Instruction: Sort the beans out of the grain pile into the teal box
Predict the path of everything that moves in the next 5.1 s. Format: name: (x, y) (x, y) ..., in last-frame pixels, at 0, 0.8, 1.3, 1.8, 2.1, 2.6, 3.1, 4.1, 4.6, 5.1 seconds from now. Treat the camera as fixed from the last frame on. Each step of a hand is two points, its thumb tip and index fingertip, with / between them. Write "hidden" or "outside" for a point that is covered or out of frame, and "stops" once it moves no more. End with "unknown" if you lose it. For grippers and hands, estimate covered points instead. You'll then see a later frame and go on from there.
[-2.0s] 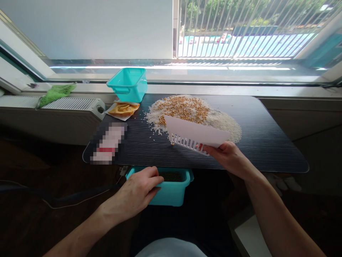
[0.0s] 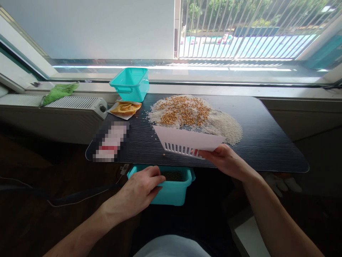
teal plastic box with green beans: (165, 184) (171, 190) (168, 196) (172, 207) (169, 198) (170, 193) (167, 195) (179, 207) (180, 211) (178, 207)
white slotted card: (187, 141) (183, 179) (183, 184) (180, 185) (181, 190) (180, 191) (224, 140) (187, 115) (184, 118) (181, 121)
left hand: (159, 184)/(166, 183) (168, 191)/(176, 187) (166, 202)/(171, 197) (175, 217)/(177, 206) (144, 186)/(139, 172) (148, 180)/(140, 165) (147, 180)/(149, 168) (148, 185)/(154, 170) (150, 187)/(154, 173) (149, 184)/(152, 170)
right hand: (196, 152)/(190, 149) (200, 182)/(192, 175) (200, 189)/(195, 181) (198, 188)/(195, 179) (199, 190)/(194, 182) (199, 190)/(193, 183) (232, 160)/(228, 159) (199, 126)/(203, 135) unknown

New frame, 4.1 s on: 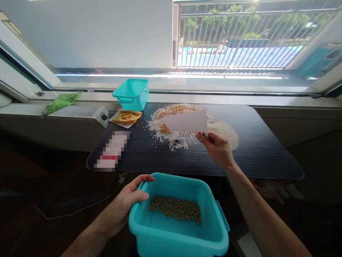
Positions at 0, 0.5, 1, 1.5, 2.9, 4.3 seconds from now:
teal plastic box with green beans: (179, 218) (180, 221) (179, 218) (175, 212) (175, 212) (186, 223)
white slotted card: (186, 124) (183, 127) (180, 131) (177, 147) (180, 130) (207, 119)
left hand: (149, 195)/(154, 179) (150, 197)/(154, 182) (149, 193)/(152, 179) (148, 191)/(149, 178) (148, 191)/(150, 179) (158, 200)/(159, 184)

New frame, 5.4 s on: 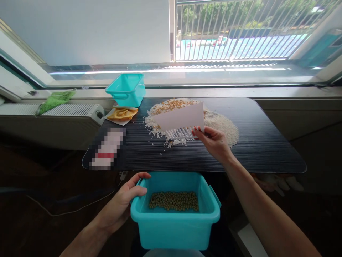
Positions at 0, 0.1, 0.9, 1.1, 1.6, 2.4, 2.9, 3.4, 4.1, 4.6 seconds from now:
teal plastic box with green beans: (175, 210) (176, 210) (175, 209) (175, 208) (170, 207) (154, 205) (165, 206) (170, 207) (175, 207) (178, 208)
white slotted card: (181, 121) (180, 122) (183, 129) (174, 138) (191, 127) (160, 138) (190, 135) (215, 133) (225, 125) (223, 125)
left hand: (149, 187)/(150, 175) (148, 187)/(149, 175) (148, 187)/(150, 176) (148, 187)/(149, 175) (143, 188)/(146, 175) (131, 191)/(134, 177) (141, 188)/(143, 174) (147, 186)/(147, 175) (153, 184)/(152, 173) (155, 184)/(155, 173)
right hand: (195, 131)/(194, 133) (194, 132)/(193, 134) (199, 140)/(198, 140) (191, 146)/(189, 147) (188, 148)/(186, 150) (167, 154)/(169, 159) (192, 152)/(194, 156) (215, 151)/(217, 158) (225, 140)/(225, 151) (229, 141)/(229, 147)

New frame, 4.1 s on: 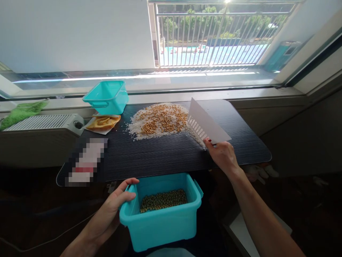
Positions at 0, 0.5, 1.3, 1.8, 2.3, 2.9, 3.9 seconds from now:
teal plastic box with green beans: (162, 211) (165, 211) (167, 211) (155, 212) (159, 209) (161, 210) (162, 210)
white slotted card: (205, 125) (202, 125) (192, 134) (159, 145) (182, 128) (175, 125) (169, 137)
left hand: (137, 191)/(138, 180) (140, 191)/(141, 179) (138, 194)/(139, 181) (127, 194)/(128, 182) (131, 193)/(133, 181) (133, 193)/(137, 180) (134, 192)/(135, 180)
right hand: (205, 139)/(207, 149) (208, 139)/(209, 145) (198, 148)/(197, 150) (172, 153)/(168, 152) (189, 138)/(189, 140) (182, 132)/(182, 133) (178, 140)/(174, 141)

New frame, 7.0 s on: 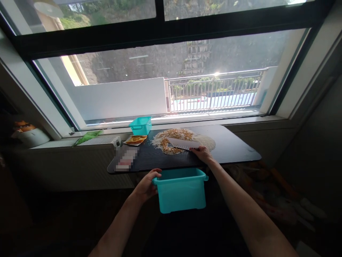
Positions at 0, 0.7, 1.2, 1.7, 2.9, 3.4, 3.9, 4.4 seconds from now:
white slotted card: (184, 144) (182, 146) (190, 146) (193, 147) (195, 141) (192, 143) stops
left hand: (160, 169)/(163, 169) (157, 174)/(156, 171) (157, 175)/(156, 172) (156, 175)/(155, 171) (160, 174)/(160, 170) stops
right hand: (191, 148)/(193, 153) (190, 150)/(194, 156) (196, 150)/(198, 154) (200, 153)/(201, 155) (200, 147)/(202, 149) (199, 149)/(201, 150) stops

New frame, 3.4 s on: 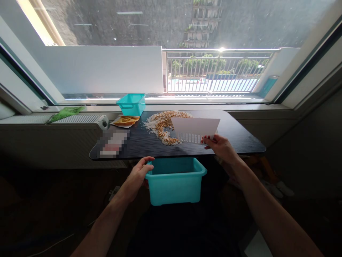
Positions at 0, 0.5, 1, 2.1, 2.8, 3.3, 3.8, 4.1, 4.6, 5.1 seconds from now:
white slotted card: (194, 130) (196, 130) (194, 132) (191, 129) (188, 131) (187, 131) (188, 132) (187, 132) (176, 135) (192, 132)
right hand: (202, 138)/(202, 139) (204, 138)/(204, 140) (202, 140)/(203, 141) (198, 138)/(198, 139) (197, 140)/(197, 142) (196, 139)/(197, 141) (197, 140)/(198, 143) (197, 140)/(197, 142) (187, 142)/(187, 145) (199, 141)/(200, 143)

